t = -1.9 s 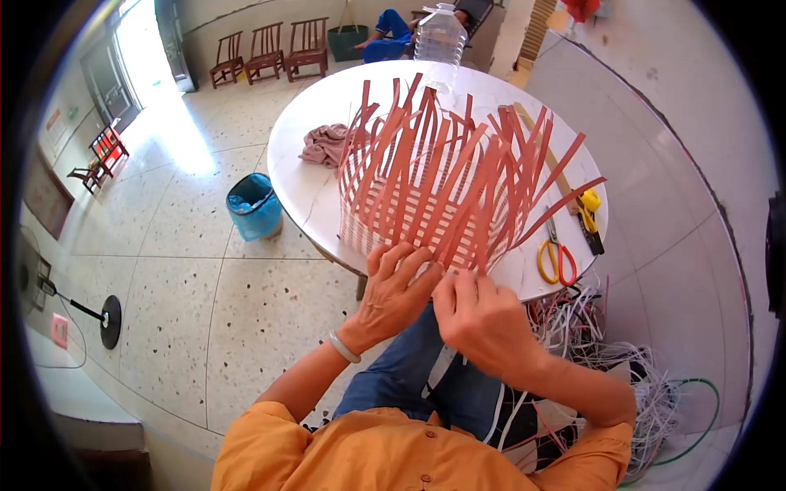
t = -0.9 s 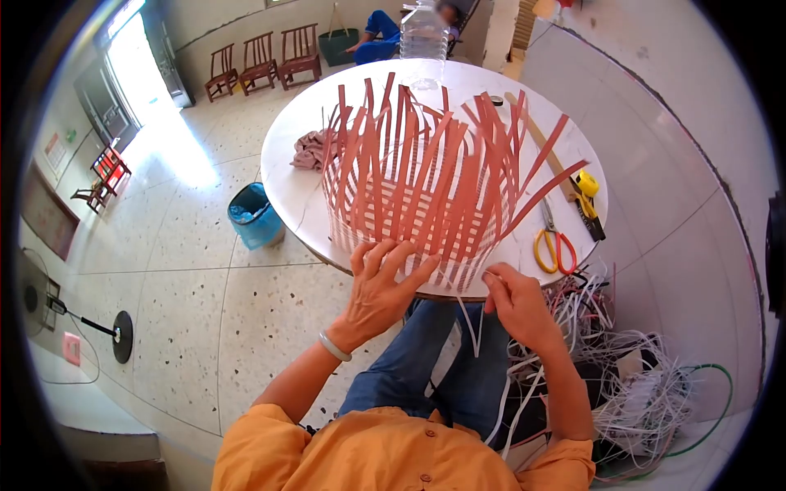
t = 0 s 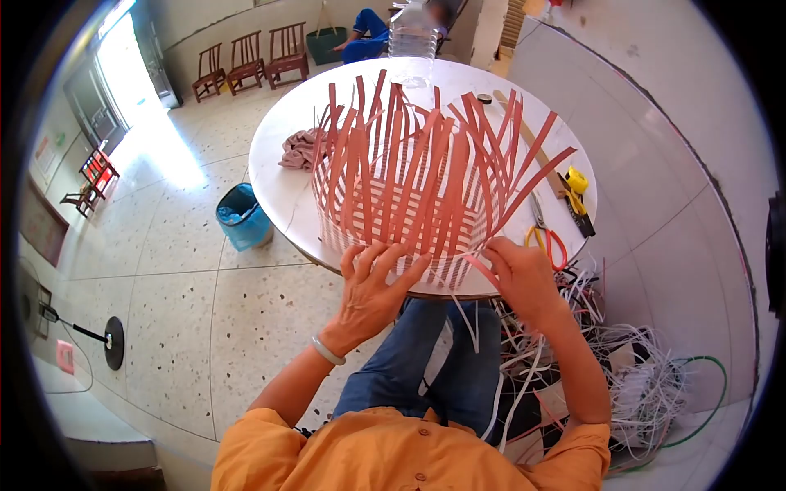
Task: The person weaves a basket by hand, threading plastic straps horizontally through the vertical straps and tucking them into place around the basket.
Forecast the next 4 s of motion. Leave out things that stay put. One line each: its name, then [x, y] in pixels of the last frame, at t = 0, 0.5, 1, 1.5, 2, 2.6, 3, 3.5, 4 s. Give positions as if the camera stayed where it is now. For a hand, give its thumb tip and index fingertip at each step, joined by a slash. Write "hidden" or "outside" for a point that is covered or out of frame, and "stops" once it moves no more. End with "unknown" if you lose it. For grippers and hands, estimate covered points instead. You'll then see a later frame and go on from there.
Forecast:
white plastic strap: [467, 255] [481, 251] [479, 254] [500, 245] hidden hidden hidden hidden hidden
white plastic strap: [472, 331] [472, 331] [472, 331] [472, 331] [445, 287] [453, 271] [424, 264] hidden hidden
left hand: [401, 281]/[422, 259] [406, 280]/[424, 260] [403, 281]/[425, 259] [403, 281]/[424, 259] [404, 279]/[412, 248] [392, 274]/[402, 246] [394, 278]/[400, 251] stops
right hand: [484, 254]/[493, 252] [508, 257]/[498, 246] [498, 266]/[500, 259] [512, 253]/[507, 257] [454, 295]/[461, 274] [461, 283]/[459, 271] [440, 285]/[432, 261] [428, 275]/[423, 258] [411, 271]/[406, 250]

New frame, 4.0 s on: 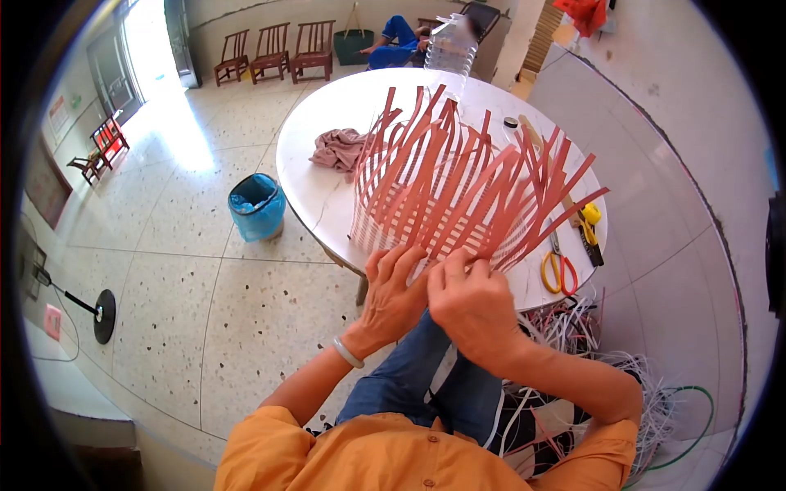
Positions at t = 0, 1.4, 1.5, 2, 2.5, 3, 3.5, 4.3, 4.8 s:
white plastic strap: hidden [481, 279] [482, 280] [490, 277] [496, 274] [503, 271] [509, 273] stops
left hand: [424, 286]/[437, 263] [429, 288]/[448, 267] [438, 291]/[460, 273] [445, 297]/[463, 274] [444, 294]/[464, 274] [440, 289]/[466, 271] [448, 296]/[471, 267] stops
right hand: [454, 283]/[453, 263] [492, 289]/[493, 288] [490, 293]/[492, 290] [503, 284]/[500, 262] [481, 301]/[483, 285] [513, 285]/[510, 290] [524, 294]/[523, 282] [525, 287]/[522, 271] [528, 278]/[524, 264]

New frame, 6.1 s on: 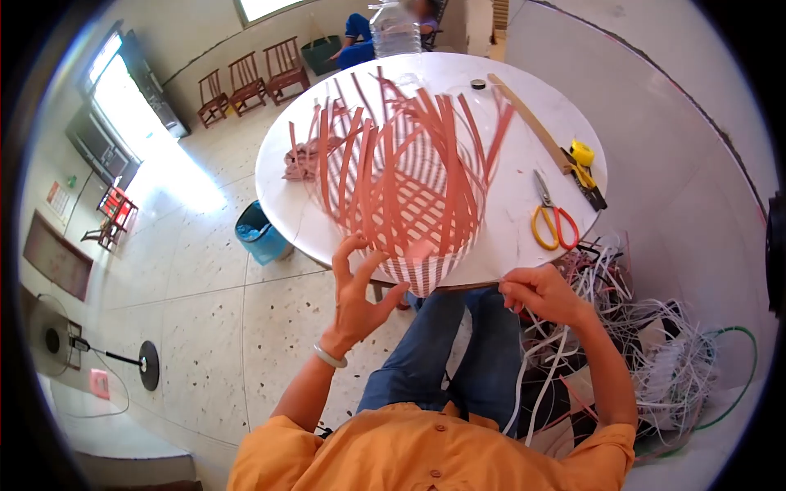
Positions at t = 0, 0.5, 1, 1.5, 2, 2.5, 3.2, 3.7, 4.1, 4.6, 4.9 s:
red and white woven basket: [403, 194] [398, 187] [397, 186] [394, 186] stops
white plastic strap: hidden [469, 298] [446, 271] [443, 254] [429, 260] [447, 254] [453, 248] [440, 254] [426, 253] [448, 240] [459, 243]
white plastic strap: [479, 286] [435, 311] [425, 317] stops
left hand: [400, 284]/[387, 252] [408, 290]/[410, 265] [401, 287]/[416, 274] [410, 292]/[419, 281] [407, 292]/[419, 280] [405, 292]/[420, 279] [403, 284]/[418, 275] [403, 283]/[417, 268] [398, 283]/[407, 270] stops
right hand: [505, 288]/[501, 295] [449, 343]/[451, 337] [447, 288]/[450, 275] [463, 255]/[459, 243] [452, 273]/[441, 253] [462, 251]/[463, 244] [469, 258]/[463, 249] [465, 267]/[456, 255] [445, 273]/[435, 253] [466, 239]/[470, 234] [474, 247]/[472, 242]

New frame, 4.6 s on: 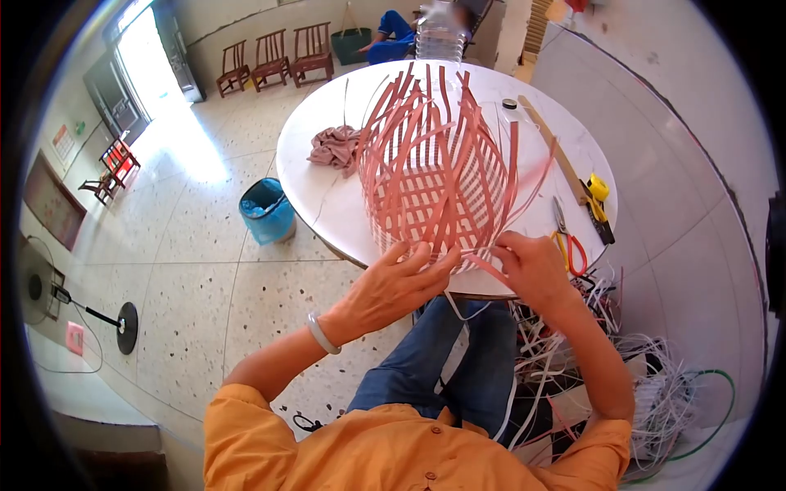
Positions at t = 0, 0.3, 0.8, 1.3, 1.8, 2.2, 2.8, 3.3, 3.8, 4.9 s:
white plastic strap: [479, 250] [489, 255] [491, 250] [508, 228] [536, 182] [500, 135] [484, 165] [490, 179] [542, 300] hidden
left hand: [420, 280]/[442, 267] [422, 285]/[441, 272] [427, 289]/[441, 276] [414, 284]/[427, 271] [418, 287]/[427, 274] [417, 288]/[427, 275] [429, 286]/[453, 258] [443, 282]/[477, 248] [437, 294]/[460, 262] [401, 279]/[405, 247]
right hand: [499, 252]/[502, 247] [505, 261]/[503, 256] [501, 259]/[505, 255] [526, 238]/[524, 231] [541, 148]/[550, 134] [513, 136]/[522, 118] [506, 182]/[508, 156] [524, 195]/[525, 172] [581, 341]/[583, 338] [473, 280]/[479, 258]

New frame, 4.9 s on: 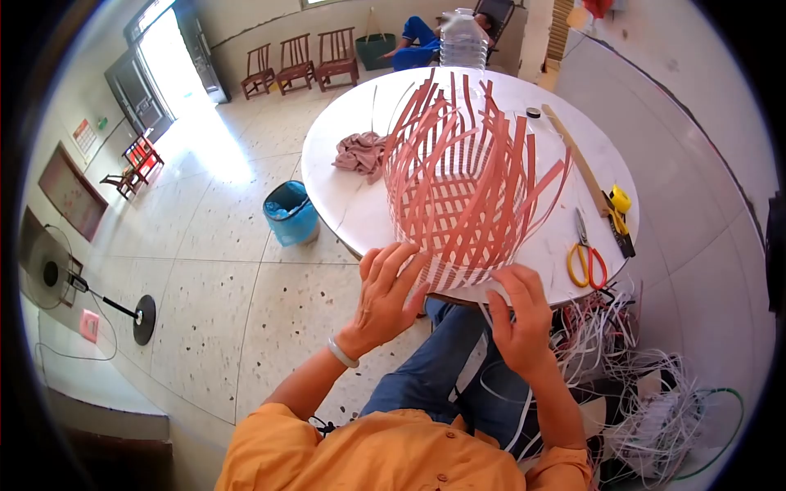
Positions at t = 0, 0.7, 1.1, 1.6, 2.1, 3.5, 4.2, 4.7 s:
red and white woven basket: [457, 196] [446, 190] [441, 187] [442, 190] [453, 193] [463, 194] stops
white plastic strap: [486, 315] [426, 260] [423, 267] [420, 273] [472, 300] [543, 322] [535, 263] [542, 317]
left hand: [422, 287]/[427, 256] [424, 283]/[435, 257] [419, 281]/[432, 257] [416, 283]/[434, 260] [419, 281]/[448, 264] [457, 295]/[477, 270] stops
right hand: [493, 291]/[500, 269] [482, 279]/[477, 252] [469, 263]/[468, 253] [495, 301]/[495, 283] [511, 316]/[513, 315] [523, 274]/[522, 256] [538, 271]/[536, 275] [533, 272]/[529, 260]

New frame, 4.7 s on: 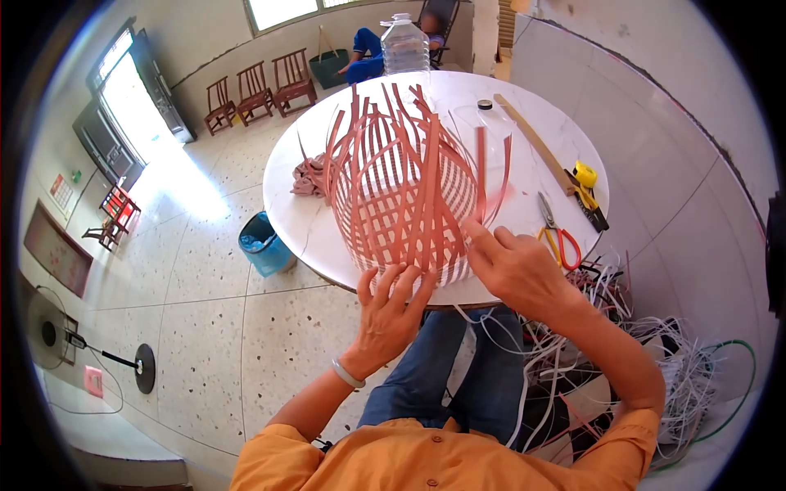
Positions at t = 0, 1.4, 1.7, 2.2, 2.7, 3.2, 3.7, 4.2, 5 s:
white plastic strap: [473, 319] [449, 286] [456, 275] [460, 325] [449, 267] [478, 270] [478, 261] [459, 262] [478, 258]
left hand: [416, 297]/[428, 274] [404, 295]/[415, 273] [409, 299]/[417, 275] [406, 298]/[413, 275] [403, 297]/[413, 273] [419, 297]/[428, 271] [440, 290]/[448, 264] [432, 290]/[442, 267] [413, 282]/[434, 257]
right hand: [487, 268]/[481, 257] [457, 299]/[455, 289] [471, 289]/[463, 269] [440, 273]/[432, 253] [468, 274]/[470, 263] [492, 273]/[488, 269] [498, 272]/[493, 257] [473, 254]/[463, 245] [490, 262]/[489, 269]

